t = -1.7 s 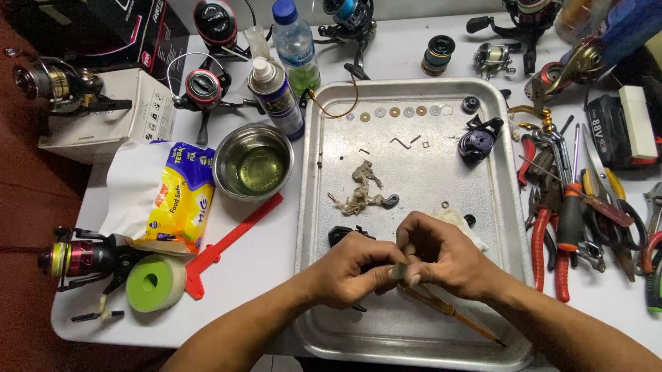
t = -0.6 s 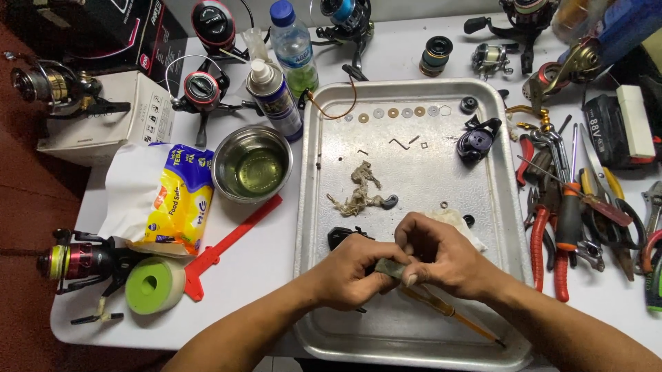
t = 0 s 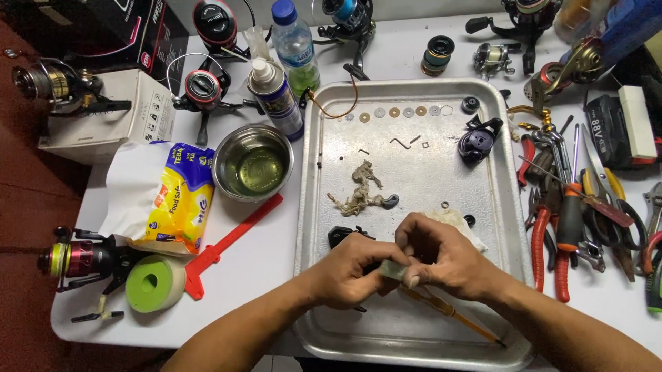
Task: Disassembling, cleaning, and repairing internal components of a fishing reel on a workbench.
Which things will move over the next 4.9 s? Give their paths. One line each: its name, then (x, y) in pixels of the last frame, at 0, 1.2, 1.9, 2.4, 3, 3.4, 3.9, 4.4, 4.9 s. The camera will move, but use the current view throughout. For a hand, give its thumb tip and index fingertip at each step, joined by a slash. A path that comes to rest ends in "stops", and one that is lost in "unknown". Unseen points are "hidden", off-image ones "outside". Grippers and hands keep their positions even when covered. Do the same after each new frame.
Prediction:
folded gray-green sandpaper: (393, 270) (392, 271) (397, 269) (395, 252) (405, 247) (392, 264) (388, 252) (422, 215) (448, 202)
crumpled white tissue: (458, 225) (458, 225) (458, 225) (458, 225) (458, 225) (458, 225) (458, 225) (458, 225) (447, 239)
left hand: (400, 273)/(408, 282) (401, 282)/(405, 284) (400, 270)/(397, 283) (396, 260)/(397, 276) (393, 256)/(403, 265) (398, 264)/(396, 276) (399, 261)/(394, 273) (387, 231)/(394, 236) (388, 251)/(401, 250)
right hand: (402, 277)/(402, 251) (401, 281)/(401, 253) (401, 277)/(402, 250) (396, 254)/(397, 253) (414, 241)/(412, 252) (402, 264)/(411, 267) (402, 257)/(410, 259) (436, 214)/(440, 205) (440, 228)/(451, 200)

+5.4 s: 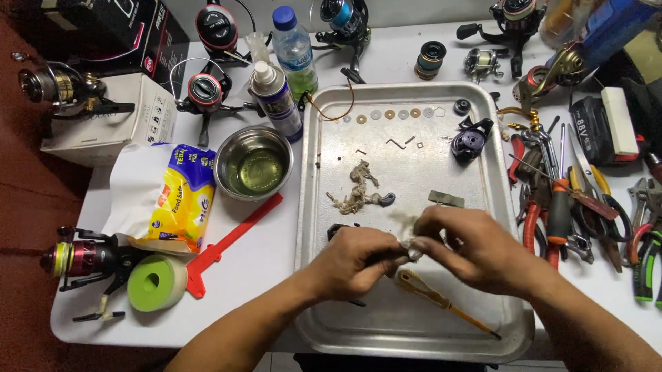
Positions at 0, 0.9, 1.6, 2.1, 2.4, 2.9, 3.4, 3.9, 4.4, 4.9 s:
crumpled white tissue: (410, 234) (415, 220) (432, 266) (455, 276) stops
large black sandpaper sheet: hidden hidden outside outside outside outside (569, 146) (412, 213) (373, 190) (375, 190)
black-handled scissors: (589, 191) (589, 191) (589, 191) (589, 191) (589, 191) (589, 191) (589, 191) (589, 191) (589, 191) (601, 211)
left hand: (404, 257)/(401, 267) (392, 238)/(395, 235) (406, 227)/(397, 224) (400, 231)/(390, 222) (389, 225)/(383, 219) (384, 220)/(377, 215) (381, 215)/(377, 210) (389, 259)/(397, 222) (374, 202)/(375, 189) (373, 196)/(372, 176)
right hand: (420, 243)/(413, 240) (430, 218)/(430, 221) (444, 276)/(424, 258) (637, 113)/outside outside (661, 116)/outside outside (471, 230)/(467, 216) (621, 187)/(630, 183) (594, 225)/(618, 188)

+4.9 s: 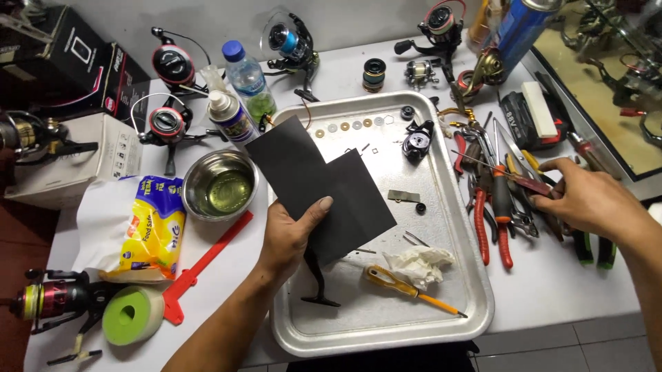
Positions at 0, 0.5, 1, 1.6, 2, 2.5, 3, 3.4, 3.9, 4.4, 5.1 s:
large black sandpaper sheet: (323, 191) (308, 192) (328, 223) (326, 238) (328, 239) (329, 238) (330, 238) (331, 239) (335, 250) (337, 256) (321, 198)
black-handled scissors: (538, 189) (559, 184) (583, 179) (433, 205) (422, 203) (421, 202) (419, 200) (419, 200) (420, 205) (427, 205) (508, 194)
small dark sandpaper strip: hidden hidden hidden hidden hidden hidden hidden hidden (356, 180) (371, 175) (371, 175)
left hand: (327, 199)/(327, 182) (324, 188)/(323, 190) (333, 228)/(335, 211) (325, 247)/(336, 230) (329, 248)/(338, 234) (329, 248)/(338, 234) (330, 246)/(337, 234) (330, 248)/(338, 235) (336, 257)/(348, 232) (337, 256)/(347, 235) (317, 205)/(318, 186)

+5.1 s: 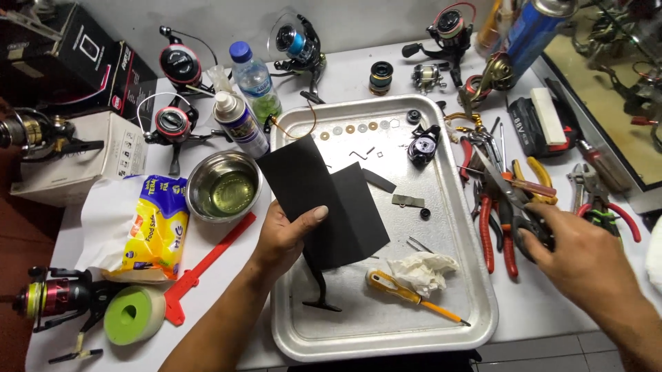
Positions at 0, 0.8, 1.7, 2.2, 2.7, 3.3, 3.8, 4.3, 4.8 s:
large black sandpaper sheet: (326, 204) (389, 197) (576, 93) stops
black-handled scissors: (515, 202) hidden (511, 219) hidden hidden (507, 208) (505, 217) (544, 209) (413, 243)
small dark sandpaper strip: (379, 181) (379, 181) (379, 181) (367, 185) (359, 208) (361, 207) (355, 201) (347, 191) (342, 182)
left hand: (322, 210)/(323, 190) (390, 205)/(394, 184) (337, 194)/(335, 177) (337, 199)/(334, 183) (345, 213)/(341, 212) (340, 213)/(330, 213) (334, 208)/(325, 209) (329, 202)/(324, 202) (322, 199)/(320, 197)
right hand: (522, 237)/(529, 207) (434, 226)/(424, 194) (434, 155)/(435, 141) (379, 197)/(379, 178) (415, 218)/(417, 182) (511, 236)/(532, 205) (521, 247)/(534, 213) (570, 244)/(566, 201) (424, 276)/(407, 245)

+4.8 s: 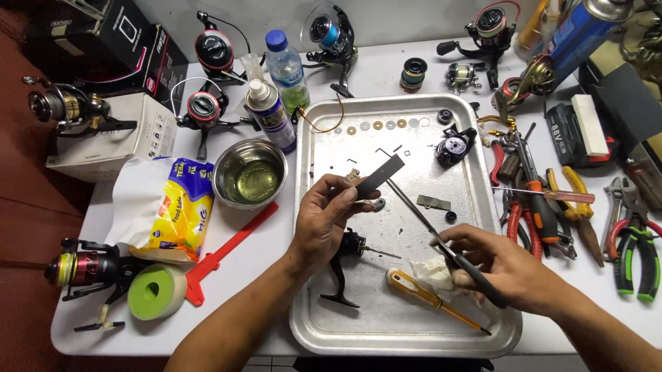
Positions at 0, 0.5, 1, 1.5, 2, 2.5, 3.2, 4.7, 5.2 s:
black-handled scissors: (443, 245) (435, 242) (438, 246) (439, 251) (445, 243) (581, 194) (579, 172) stops
small dark sandpaper strip: (379, 177) (378, 178) (376, 195) (363, 209) (359, 205) (369, 198) (375, 237) (357, 189) (409, 179)
small dark sandpaper square: hidden hidden hidden (382, 192) (375, 180) (376, 179) (406, 219) (382, 109) (382, 109)
left hand: (352, 193)/(350, 190) (356, 193)/(350, 190) (359, 215)/(366, 184) (368, 229)/(387, 199) (366, 220)/(380, 183) (372, 215)/(385, 184) (382, 238)/(409, 226) (357, 200)/(359, 161) (360, 203)/(364, 172)
right hand: (451, 280)/(433, 247) (433, 273)/(426, 247) (441, 283)/(433, 252) (444, 285)/(435, 252) (462, 272)/(449, 246) (587, 223)/(606, 197) (486, 216)/(483, 194) (378, 143)/(379, 140) (420, 186)/(420, 181)

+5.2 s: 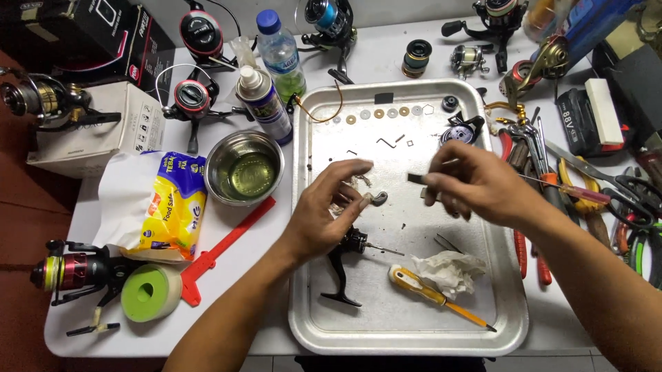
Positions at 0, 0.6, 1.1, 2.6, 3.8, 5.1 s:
small dark sandpaper strip: (418, 179) (440, 188) (447, 192) (433, 191) (411, 239) (414, 244)
tiny metal reel part: (403, 225) (403, 225) hidden hidden hidden (411, 242)
left hand: (364, 202)/(368, 169) (386, 221)/(384, 209) (407, 230)/(395, 222) (416, 231)/(413, 222) (402, 238)/(399, 237) (407, 246)/(409, 243)
right hand: (427, 183)/(427, 177) (452, 193)/(441, 182) (451, 195)/(445, 180) (443, 197)/(437, 191) (412, 246)/(413, 230) (423, 245)/(422, 244)

